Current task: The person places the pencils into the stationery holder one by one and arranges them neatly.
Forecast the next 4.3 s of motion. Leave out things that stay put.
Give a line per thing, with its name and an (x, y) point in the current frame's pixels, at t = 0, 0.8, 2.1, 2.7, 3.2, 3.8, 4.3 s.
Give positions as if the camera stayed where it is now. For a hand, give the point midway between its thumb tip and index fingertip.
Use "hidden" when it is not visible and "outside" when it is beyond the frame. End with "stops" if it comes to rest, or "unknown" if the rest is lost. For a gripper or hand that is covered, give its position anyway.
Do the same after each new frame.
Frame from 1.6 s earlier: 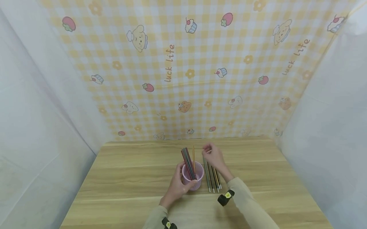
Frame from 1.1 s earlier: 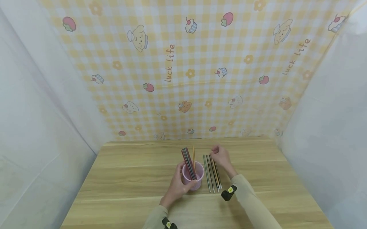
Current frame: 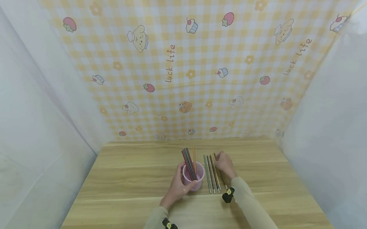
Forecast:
black pencil with silver end: (221, 171) (224, 169) (215, 150) (204, 149) (199, 157) (192, 164) (192, 164)
right hand: (216, 162) (219, 159) (214, 139) (204, 140) (198, 147) (199, 152) (208, 150)

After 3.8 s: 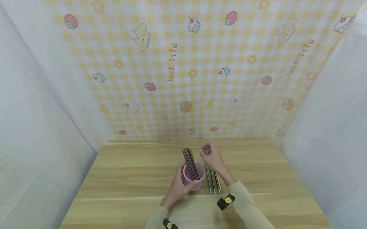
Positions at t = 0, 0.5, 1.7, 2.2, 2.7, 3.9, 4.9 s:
yellow pencil: (217, 174) (217, 174) (217, 174) (220, 173) (221, 174) (221, 164) (208, 149)
right hand: (200, 152) (209, 150) (214, 160) (214, 162) (215, 163) (218, 149) (208, 137)

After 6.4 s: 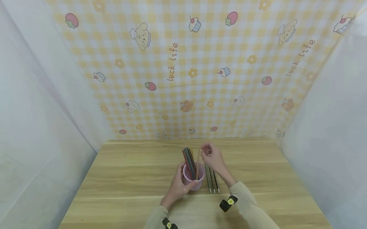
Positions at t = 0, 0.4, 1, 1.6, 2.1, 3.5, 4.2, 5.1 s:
black striped pencil: (215, 174) (215, 174) (215, 174) (215, 174) (215, 174) (216, 170) (212, 162) (202, 152)
right hand: (200, 151) (204, 150) (211, 151) (213, 160) (212, 163) (212, 157) (209, 150) (203, 142)

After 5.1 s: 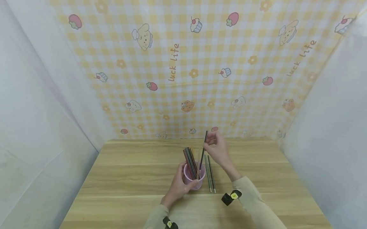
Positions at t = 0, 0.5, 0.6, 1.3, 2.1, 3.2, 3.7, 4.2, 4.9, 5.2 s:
black striped pencil: (203, 152) (200, 157) (200, 159) (198, 162) stops
dark green striped pencil: (212, 174) (212, 174) (212, 174) (212, 174) (212, 174) (214, 174) (218, 176) (218, 174) (216, 166) (215, 160)
right hand: (204, 142) (201, 147) (200, 149) (203, 152) (209, 152) (211, 163) (213, 165) (213, 160) (214, 152) (214, 146)

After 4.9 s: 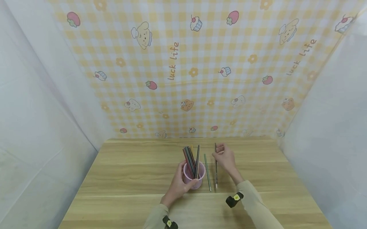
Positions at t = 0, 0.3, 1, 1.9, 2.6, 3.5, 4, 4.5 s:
dark green striped pencil: (216, 165) (214, 159) (202, 150) (202, 160) stops
light green striped pencil: (208, 172) (208, 172) (208, 172) (208, 172) (208, 172) (211, 172) (214, 174) (217, 168)
right hand: (213, 151) (213, 145) (204, 138) (205, 150) (206, 154) (207, 163) (208, 161) (212, 153)

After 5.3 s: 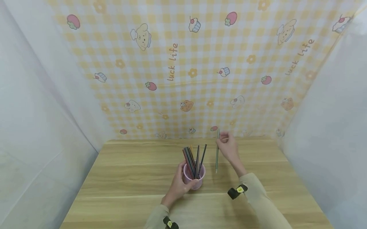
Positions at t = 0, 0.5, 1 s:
light green striped pencil: (217, 151) (214, 144) (204, 154)
right hand: (217, 138) (215, 134) (206, 143)

